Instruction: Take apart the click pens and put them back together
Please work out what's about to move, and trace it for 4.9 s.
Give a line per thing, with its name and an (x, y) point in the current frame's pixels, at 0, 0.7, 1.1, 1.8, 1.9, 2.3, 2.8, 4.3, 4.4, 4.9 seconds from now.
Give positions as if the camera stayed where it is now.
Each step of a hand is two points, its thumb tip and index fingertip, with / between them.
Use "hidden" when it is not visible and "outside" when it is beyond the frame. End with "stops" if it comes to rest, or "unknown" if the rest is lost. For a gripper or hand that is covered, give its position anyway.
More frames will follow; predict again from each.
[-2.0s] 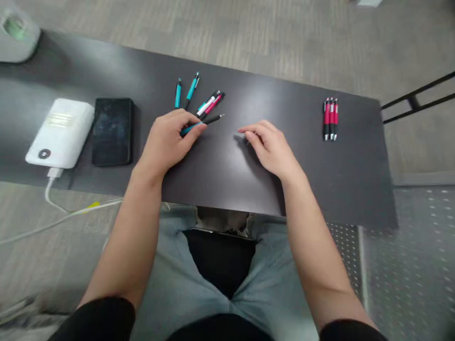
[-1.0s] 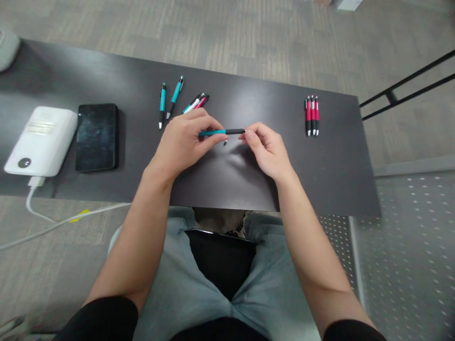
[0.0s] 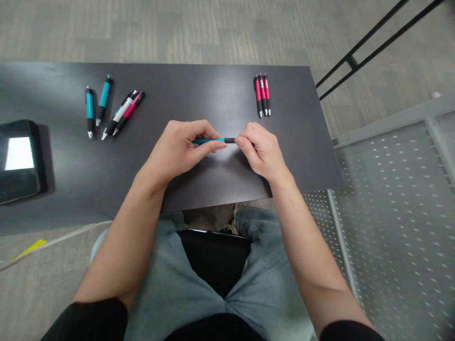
teal click pen barrel: (209, 141) (191, 144) (190, 140) (179, 138) (176, 138) (173, 138) (161, 133) (102, 123) (101, 123) (111, 127)
black pen grip section: (231, 140) (218, 143) (216, 140) (204, 136) (203, 134) (198, 134) (210, 122) (186, 139) (186, 139) (180, 141)
white ink refill: hidden hidden hidden hidden hidden hidden (191, 125) (133, 96) (132, 97) (143, 107)
small metal spring: hidden hidden hidden hidden hidden hidden hidden (151, 82) (149, 83) (160, 95)
left hand: (228, 143)/(217, 146) (212, 146)/(202, 146) (206, 143)/(201, 145) (193, 140)/(191, 142) (192, 138)/(190, 141) (187, 138)/(186, 140) (176, 131)/(182, 129) (119, 102)/(119, 114) (117, 101)/(118, 114) (127, 115)/(130, 121)
right hand: (235, 141)/(238, 150) (212, 151)/(222, 149) (207, 143)/(220, 145) (198, 135)/(201, 127) (193, 139)/(198, 123) (191, 134)/(197, 129) (207, 120)/(212, 118) (183, 153)/(187, 131) (185, 151)/(185, 130) (178, 155)/(177, 129)

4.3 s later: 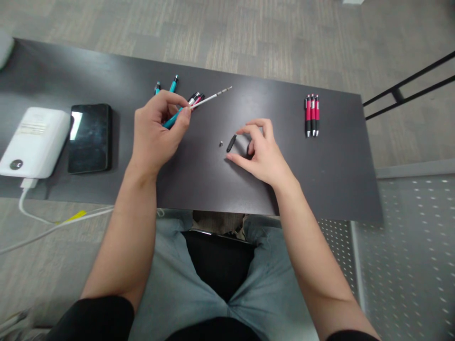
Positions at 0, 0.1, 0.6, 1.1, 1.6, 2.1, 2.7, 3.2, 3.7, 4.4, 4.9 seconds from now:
teal click pen barrel: (173, 119) (173, 119) (177, 124) (206, 135) (191, 124) (186, 124) (188, 125) (188, 125) (189, 126) (189, 125) (197, 129)
white ink refill: (205, 100) (205, 101) (208, 110) (235, 131) (223, 112) (217, 113) (218, 115) (218, 115) (219, 116) (219, 116) (226, 122)
small metal spring: (224, 91) (223, 91) (226, 103) (257, 129) (249, 143) (234, 145) stops
left hand: (194, 104)/(187, 113) (194, 103)/(186, 113) (195, 116)/(192, 120) (219, 136)/(221, 136) (206, 118)/(205, 122) (200, 118)/(198, 123) (202, 120)/(199, 125) (204, 118)/(198, 125) (203, 119)/(201, 124) (205, 119)/(201, 124) (210, 127)/(208, 129)
right hand: (225, 157)/(233, 137) (226, 155)/(232, 136) (222, 158)/(226, 134) (256, 127)/(257, 129) (235, 151)/(242, 144) (239, 147)/(232, 146) (238, 148)/(232, 146) (238, 151)/(237, 140) (236, 149)/(232, 148) (238, 151)/(230, 153) (236, 132)/(243, 120)

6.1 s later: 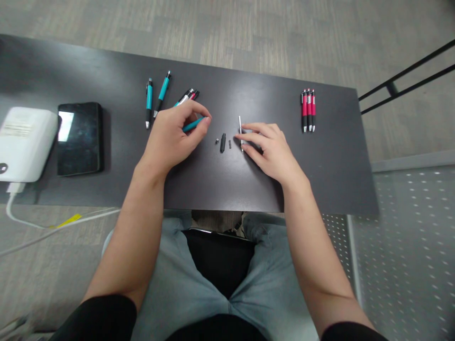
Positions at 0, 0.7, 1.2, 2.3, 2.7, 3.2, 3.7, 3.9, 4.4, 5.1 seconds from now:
teal click pen barrel: (193, 124) (205, 130) (260, 136) (253, 140) (251, 137) (252, 135) (262, 136) (256, 141) stops
left hand: (208, 119)/(206, 123) (223, 125)/(222, 124) (274, 133)/(262, 135) (209, 108)/(199, 115) (195, 108)/(188, 115) (197, 111)/(189, 117) (200, 111)/(194, 117) (208, 118)/(203, 124) (212, 123)/(207, 125) (215, 148)/(215, 137)
right hand: (243, 145)/(232, 139) (238, 146)/(235, 140) (240, 158)/(243, 143) (245, 143)/(240, 142) (240, 141)/(235, 140) (237, 143)/(237, 142) (252, 142)/(261, 151) (249, 146)/(261, 154) (271, 139)/(271, 130) (266, 141)/(262, 131)

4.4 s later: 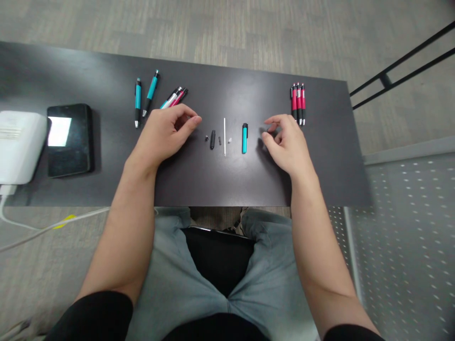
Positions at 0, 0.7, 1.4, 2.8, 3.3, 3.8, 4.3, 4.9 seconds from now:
teal click pen barrel: (245, 138) (245, 138) (247, 142) (249, 145) (270, 128) (272, 128) (265, 132) (255, 140)
white ink refill: (225, 136) (225, 136) (225, 136) (225, 136) (225, 136) (246, 147) (236, 122) (230, 125)
small white plastic click cam: (230, 140) (230, 140) (231, 141) (242, 138) hidden hidden hidden hidden
left hand: (202, 120)/(197, 123) (206, 146)/(206, 135) (229, 144)/(229, 141) (251, 143)/(237, 137) (219, 131)/(214, 128) (231, 147)/(226, 152) (217, 126)/(220, 128) (223, 121)/(227, 125)
right hand: (262, 135)/(262, 126) (257, 137)/(253, 128) (238, 156)/(239, 139) (233, 147)/(230, 144) (257, 131)/(245, 120) (257, 130)/(248, 125) (253, 134)/(245, 129) (241, 142)/(237, 135)

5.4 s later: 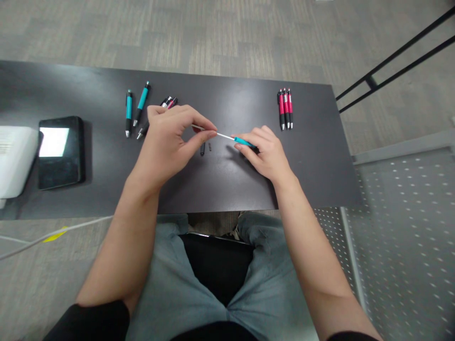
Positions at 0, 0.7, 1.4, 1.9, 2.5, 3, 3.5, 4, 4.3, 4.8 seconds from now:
white ink refill: (217, 134) (227, 142) (234, 140) (241, 129) (238, 131) (229, 140) stops
small metal spring: (210, 147) hidden hidden hidden hidden (209, 124) (214, 130) stops
left hand: (210, 129)/(213, 133) (228, 141)/(234, 130) (228, 134)/(227, 139) (231, 148)/(220, 130) (214, 150)/(212, 147) (208, 116)/(201, 119) (217, 126)/(203, 128) (217, 124)/(206, 126) (217, 127)/(205, 129) (221, 128)/(208, 126)

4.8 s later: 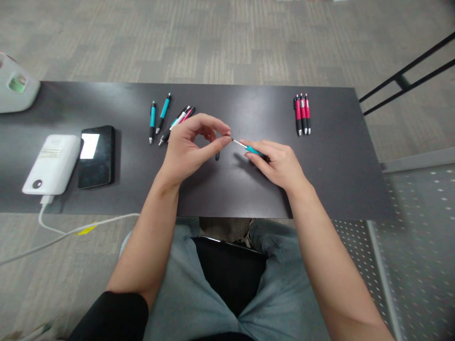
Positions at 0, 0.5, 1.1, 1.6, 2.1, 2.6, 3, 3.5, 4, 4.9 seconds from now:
teal click pen barrel: (256, 152) (257, 153) (268, 145) (264, 148) (266, 149) (271, 150) (268, 151) (267, 152) (263, 152) (255, 142)
black pen grip section: (218, 154) (218, 154) (219, 142) (224, 129) (227, 132) (231, 130) (231, 131) (228, 133) (235, 143) (229, 137)
white ink refill: (242, 145) (245, 146) (260, 138) (252, 143) (255, 141) (257, 142) (254, 144) (252, 145) (250, 146) hidden
small metal spring: (232, 139) (238, 142) (256, 134) (246, 139) (250, 136) (250, 138) (247, 139) (244, 140) hidden hidden
left hand: (238, 136)/(224, 133) (235, 163)/(225, 133) (225, 154)/(224, 136) (223, 137)/(227, 128) (225, 127)/(223, 123) (226, 128)/(219, 124) (225, 127)/(217, 127) (223, 130)/(214, 127) (233, 139)/(227, 136) (233, 136)/(223, 134)
right hand: (242, 156)/(235, 147) (244, 156)/(236, 148) (254, 148)/(249, 143) (250, 151)/(244, 146) (256, 151)/(247, 145) (260, 150)/(249, 146) (256, 151)/(247, 149) (253, 152)/(246, 150) (250, 153)/(244, 149) (252, 142)/(244, 143)

